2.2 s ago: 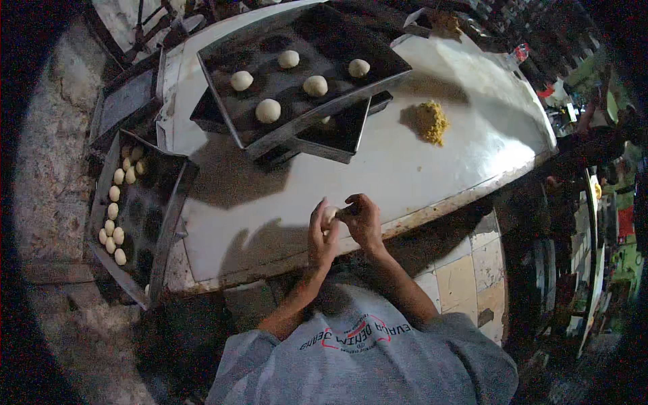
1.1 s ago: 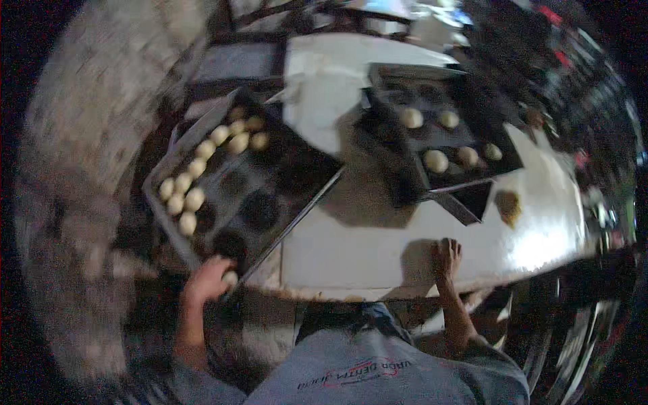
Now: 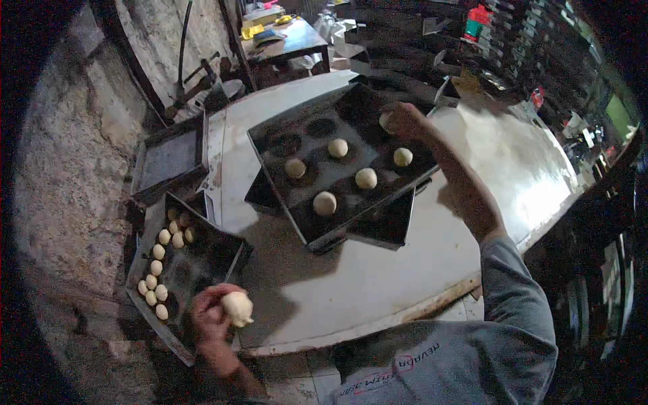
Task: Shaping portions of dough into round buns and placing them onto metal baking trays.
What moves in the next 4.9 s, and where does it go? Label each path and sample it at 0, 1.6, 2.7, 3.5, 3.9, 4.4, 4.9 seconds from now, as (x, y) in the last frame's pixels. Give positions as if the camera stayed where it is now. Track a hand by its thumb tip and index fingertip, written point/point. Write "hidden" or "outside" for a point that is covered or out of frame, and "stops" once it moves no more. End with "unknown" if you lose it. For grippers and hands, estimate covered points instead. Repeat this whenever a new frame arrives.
pale dough ball: (387, 122) (368, 131) stops
pale dough ball: (237, 307) (420, 280) (375, 312) (458, 263) (470, 270) (440, 284) (380, 306)
pinch of yellow filling: hidden hidden (472, 219) (470, 253) (479, 270) hidden hidden
left hand: (214, 306)/(225, 289) (426, 285)/(407, 280) (373, 317)/(372, 308) (462, 266)/(457, 255) (473, 278)/(465, 264) (439, 293)/(434, 280) (377, 309)/(375, 299)
right hand: (388, 127)/(382, 119) (449, 199)/(447, 194) (473, 227)/(473, 220) (471, 264)/(470, 248) (485, 269)/(481, 259) (452, 288)/(449, 281) (454, 253)/(449, 242)

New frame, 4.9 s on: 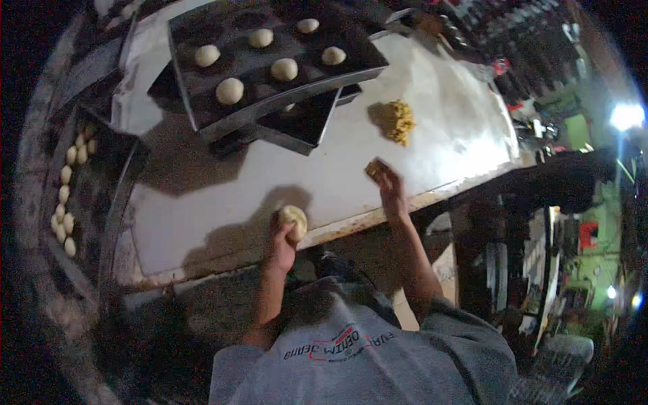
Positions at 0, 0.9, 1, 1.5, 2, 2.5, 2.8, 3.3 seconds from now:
pale dough ball: (293, 221) (339, 212) (351, 213) (336, 223) (301, 240) (296, 241) (294, 241) hidden
left hand: (289, 224)/(288, 212) (345, 217)/(355, 203) (365, 221)/(377, 205) (346, 228)/(350, 218) (311, 255)/(304, 239) (265, 277)/(270, 265) (302, 273)/(284, 239) (216, 255)/(213, 239)
right hand: (385, 175)/(381, 162) (363, 213)/(372, 203) (375, 212)/(377, 207) (367, 240)/(366, 226) (325, 239)/(322, 233) (283, 267)/(283, 259) (302, 252)/(304, 238) (354, 173)/(355, 163)

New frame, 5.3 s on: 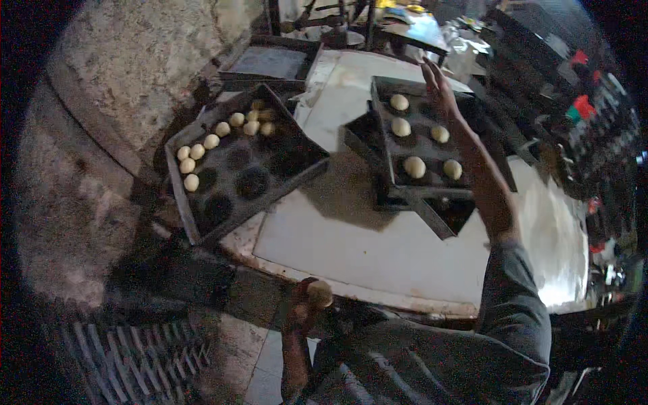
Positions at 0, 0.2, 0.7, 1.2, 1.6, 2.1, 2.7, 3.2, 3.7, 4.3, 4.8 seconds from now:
pale dough ball: (319, 294) (375, 302) (443, 321) (464, 283) (455, 278) (460, 284) (451, 321) (440, 365) (424, 336) (452, 276) (459, 276)
pinch of yellow filling: hidden hidden hidden hidden (500, 258) (468, 280) hidden hidden hidden hidden hidden
left hand: (321, 297)/(316, 281) (372, 306)/(375, 294) (452, 316)/(452, 317) (469, 281)/(468, 275) (455, 282)/(457, 272) (461, 289)/(464, 279) (448, 321)/(457, 317) (442, 369)/(448, 361) (425, 346)/(430, 327) (417, 292)/(411, 266) (354, 261)/(352, 253)
right hand: (426, 78)/(425, 64) (461, 224)/(457, 209) (460, 293)/(456, 289) (505, 249)/(505, 243) (505, 261)/(503, 259) (473, 286)/(475, 281) (452, 332)/(462, 327) (441, 381)/(448, 376) (433, 339)/(436, 336) (449, 272)/(461, 266) (458, 268)/(461, 263)

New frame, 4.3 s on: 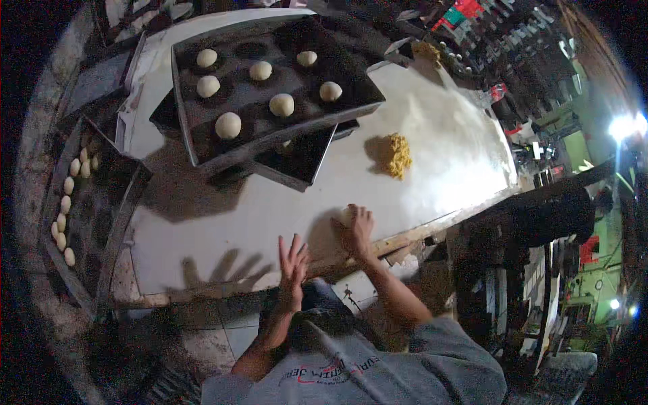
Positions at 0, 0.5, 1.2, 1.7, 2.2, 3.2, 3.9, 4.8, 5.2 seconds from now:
pale dough ball: (347, 216) (354, 214) (366, 211) (297, 25) (296, 35) stops
pale dough ball: (69, 256) (69, 256) (76, 256) (48, 257) (239, 262) (365, 229) (358, 212) (359, 226) (408, 256)
pinch of yellow filling: hidden hidden hidden hidden hidden (402, 156) (398, 172) hidden hidden
left hand: (297, 268)/(282, 236) (216, 264)/(212, 256) (88, 245)/(81, 243) (54, 272)/(52, 263) (226, 274)/(226, 253) (352, 222)/(359, 222) (352, 219)/(350, 210) (361, 231)/(358, 221) (404, 261)/(411, 251)
right hand: (341, 214)/(352, 202) (350, 205)/(351, 198) (369, 203)/(368, 195) (299, 29)/(294, 23) (351, 43)/(347, 42) (404, 162)/(402, 158) (404, 175)/(399, 172) (370, 241)/(372, 229) (412, 259)/(417, 252)

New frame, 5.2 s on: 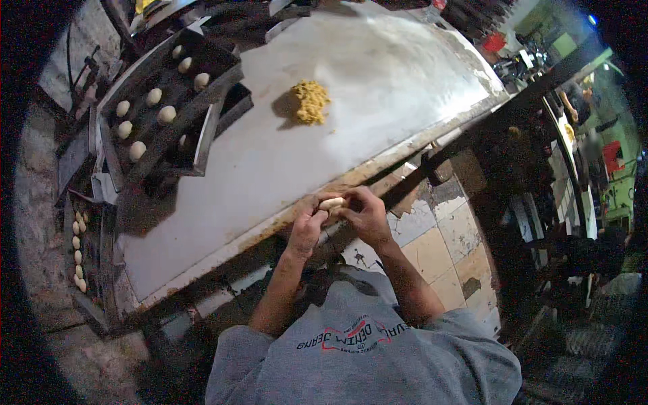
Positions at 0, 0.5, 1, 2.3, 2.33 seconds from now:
pale dough ball: (332, 205) (359, 230) (289, 235) hidden hidden
left hand: (328, 212)/(337, 198) (360, 235)/(354, 222) (301, 249)/(292, 230) (106, 270)/(106, 269) (99, 266)/(100, 266)
right hand: (341, 208)/(346, 197) (371, 243)/(373, 231) (299, 228)/(298, 217) (286, 146)/(288, 140) (286, 149)/(289, 142)

